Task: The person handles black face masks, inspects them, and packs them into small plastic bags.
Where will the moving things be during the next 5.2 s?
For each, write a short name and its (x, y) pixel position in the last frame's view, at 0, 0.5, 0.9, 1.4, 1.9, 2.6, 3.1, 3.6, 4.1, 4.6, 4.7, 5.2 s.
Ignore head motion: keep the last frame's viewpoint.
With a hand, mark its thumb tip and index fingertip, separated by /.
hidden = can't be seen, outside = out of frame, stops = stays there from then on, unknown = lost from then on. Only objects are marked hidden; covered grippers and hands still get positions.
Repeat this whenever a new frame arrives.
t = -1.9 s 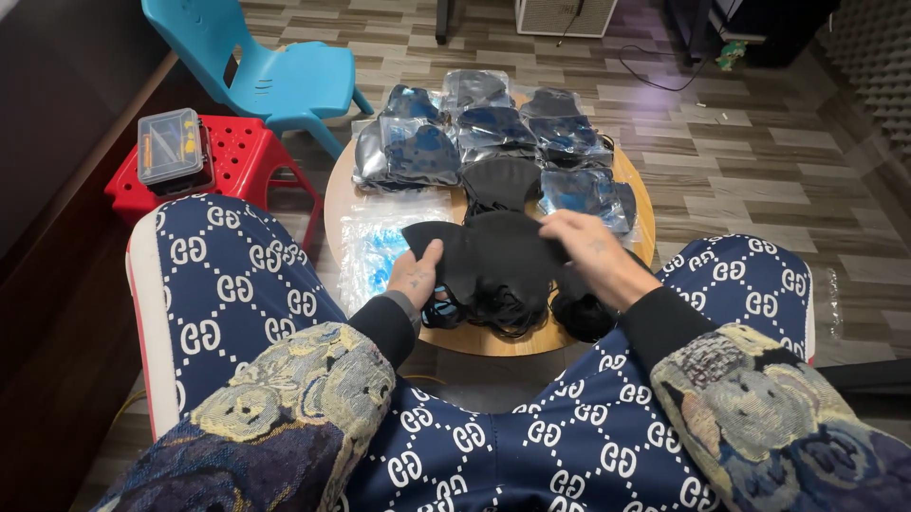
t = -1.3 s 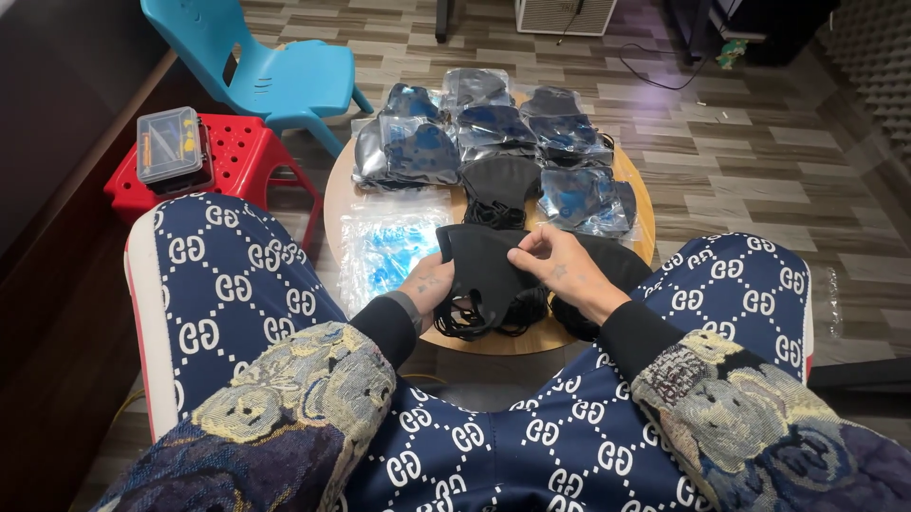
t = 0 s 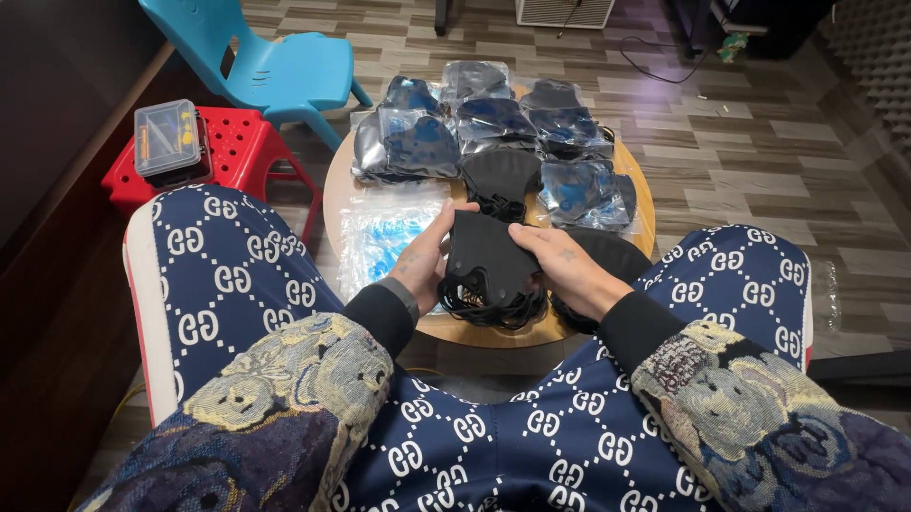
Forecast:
stack of black face masks: (485, 259) (487, 266) (461, 259) (465, 261) (463, 262) (460, 255) (481, 260) (487, 262) (489, 255) (487, 254) (487, 256) (464, 257)
left hand: (448, 202)/(478, 204) (488, 233)/(485, 247) (453, 236)/(441, 248) (453, 240)/(441, 251) (457, 240)/(443, 249) (451, 229)/(440, 240) (487, 232)/(480, 245) (476, 226)/(474, 248) (449, 197)/(471, 197) (440, 189)/(459, 210) (474, 201)/(483, 222) (454, 230)/(446, 244)
right hand: (511, 228)/(499, 251) (505, 224)/(499, 247) (519, 258)/(521, 242) (523, 267)/(536, 229) (532, 224)/(543, 223) (536, 222)/(526, 216) (512, 243)/(517, 235) (510, 231)/(511, 237) (513, 224)/(501, 247) (510, 220)/(500, 240) (507, 224)/(502, 244) (521, 256)/(526, 237)

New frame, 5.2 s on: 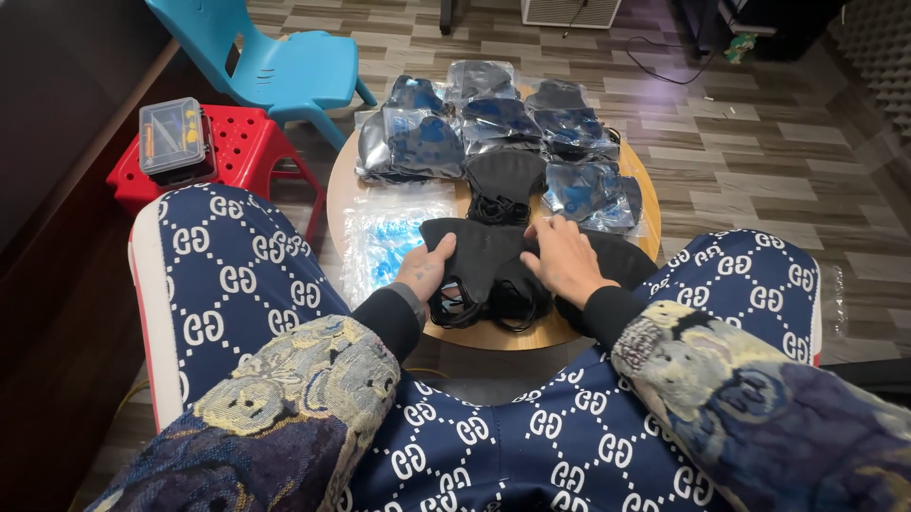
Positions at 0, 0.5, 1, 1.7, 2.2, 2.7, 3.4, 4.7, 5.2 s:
stack of black face masks: (468, 257) (469, 257) (468, 257) (479, 263) (484, 261) (492, 262) (494, 253) (526, 235) (531, 236)
clear plastic bag: (393, 245) (393, 245) (393, 245) (393, 245) (393, 245) (393, 245) (393, 245) (393, 245) (418, 250)
left hand: (459, 231)/(451, 244) (459, 231)/(448, 245) (458, 230)/(446, 246) (483, 236)/(475, 245) (470, 200)/(479, 240) (476, 217)/(474, 243) (452, 198)/(470, 190) (410, 238)/(391, 228) (415, 252)/(376, 239)
right hand: (526, 258)/(531, 239) (527, 259)/(541, 228) (539, 228)/(548, 224) (512, 242)/(517, 234) (512, 242)/(524, 237) (508, 228)/(504, 252) (515, 222)/(503, 242) (529, 221)/(534, 233) (528, 220)/(533, 234)

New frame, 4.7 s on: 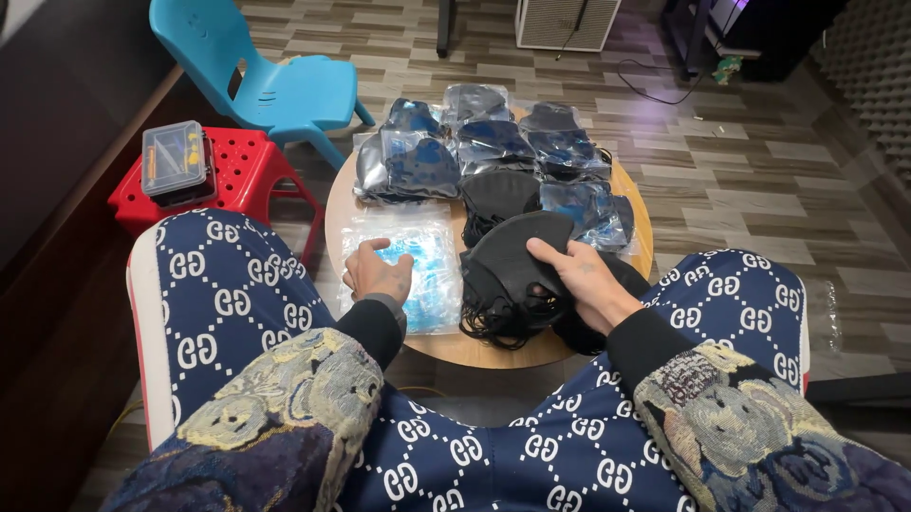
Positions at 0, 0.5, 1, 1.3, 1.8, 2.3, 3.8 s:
stack of black face masks: (521, 256) (526, 257) (524, 253) (519, 252) (537, 207) (527, 248) (497, 270)
clear plastic bag: (407, 274) (412, 275) (417, 276) (421, 273) (480, 274) (503, 283) (501, 290)
left hand: (407, 258)/(388, 249) (412, 273)/(373, 259) (387, 260)/(385, 249) (421, 247)/(396, 240) (472, 263)/(458, 252) (489, 277)/(476, 258) (484, 253)/(478, 251)
right hand: (523, 242)/(529, 254) (522, 241)/(528, 255) (526, 238)/(531, 252) (515, 243)/(522, 252) (542, 195)/(549, 199) (509, 260)/(529, 258) (511, 260)/(510, 265)

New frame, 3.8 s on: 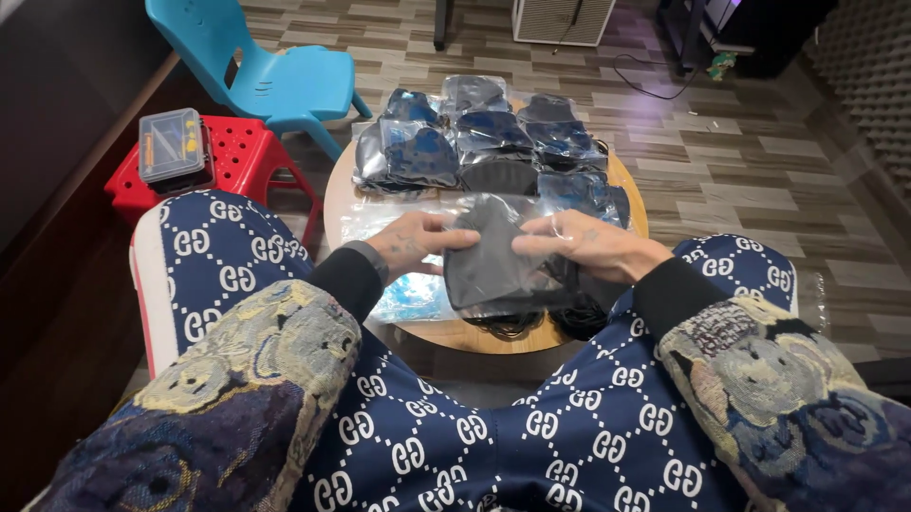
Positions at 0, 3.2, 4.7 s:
left hand: (486, 237)/(479, 237) (472, 235)/(460, 231) (425, 206)/(417, 248)

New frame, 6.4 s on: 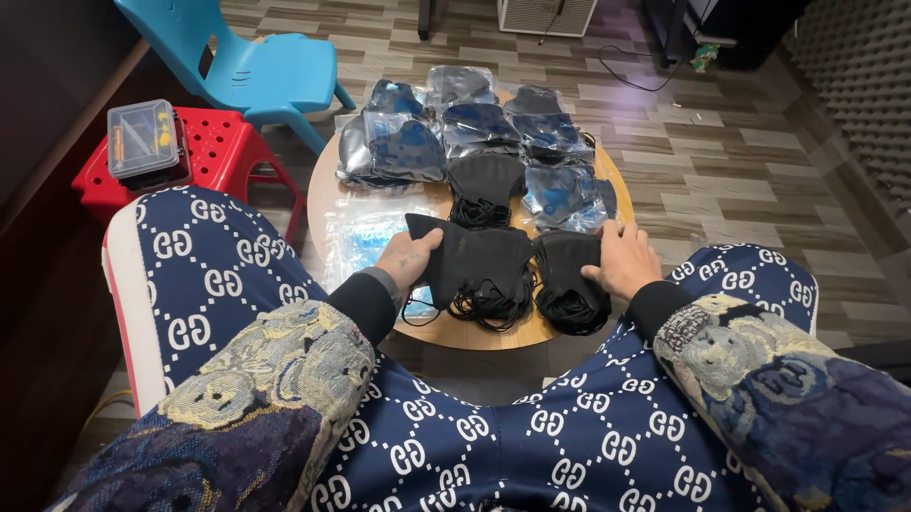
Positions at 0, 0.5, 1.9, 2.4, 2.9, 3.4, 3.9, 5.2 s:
second stack of black face masks: (453, 259) (457, 261) (476, 262) (491, 253) (488, 252) (459, 258) (461, 259) (480, 261)
left hand: (449, 227)/(438, 241) (452, 231)/(443, 244) (477, 206)/(465, 230) (450, 194)/(466, 193) (462, 193)/(478, 203) (454, 228)/(446, 243) (450, 232)/(441, 247) (473, 209)/(477, 236)
right hand: (582, 270)/(602, 239) (598, 254)/(612, 240) (505, 231)/(508, 235) (518, 221)/(508, 238) (507, 212)/(503, 229) (574, 251)/(584, 238) (593, 262)/(614, 237) (507, 235)/(516, 235)

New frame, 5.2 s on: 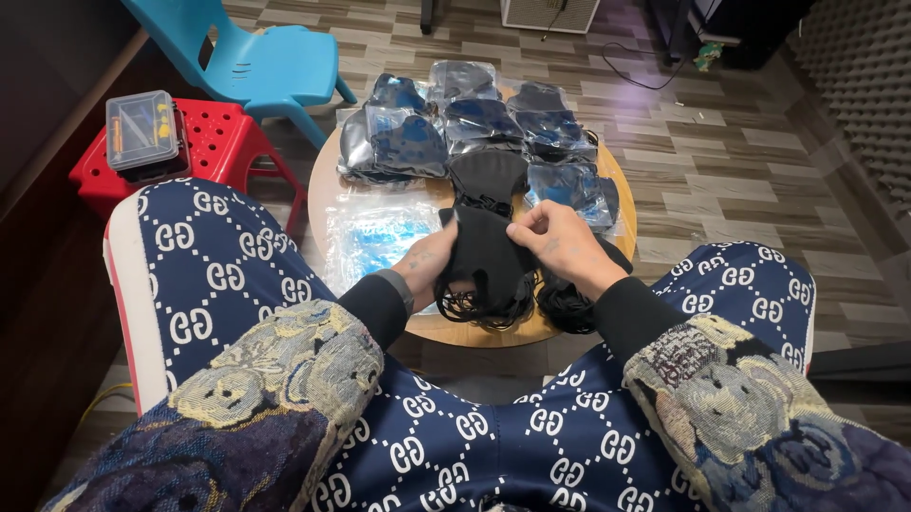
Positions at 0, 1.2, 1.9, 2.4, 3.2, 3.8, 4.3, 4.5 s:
second stack of black face masks: (484, 256) (490, 255) (466, 251) (467, 251) (475, 255) (481, 254) stops
left hand: (478, 204)/(481, 232) (455, 190)/(479, 195) (457, 224)/(447, 240) (454, 226)/(446, 242) (468, 218)/(464, 238) (462, 186)/(468, 223) (441, 191)/(468, 195) (441, 192)/(467, 194)
right hand: (511, 230)/(520, 231) (509, 219)/(496, 237) (579, 251)/(588, 237) (593, 259)/(618, 236) (511, 230)/(503, 231) (507, 230)/(520, 229) (513, 221)/(503, 232) (516, 224)/(502, 235)

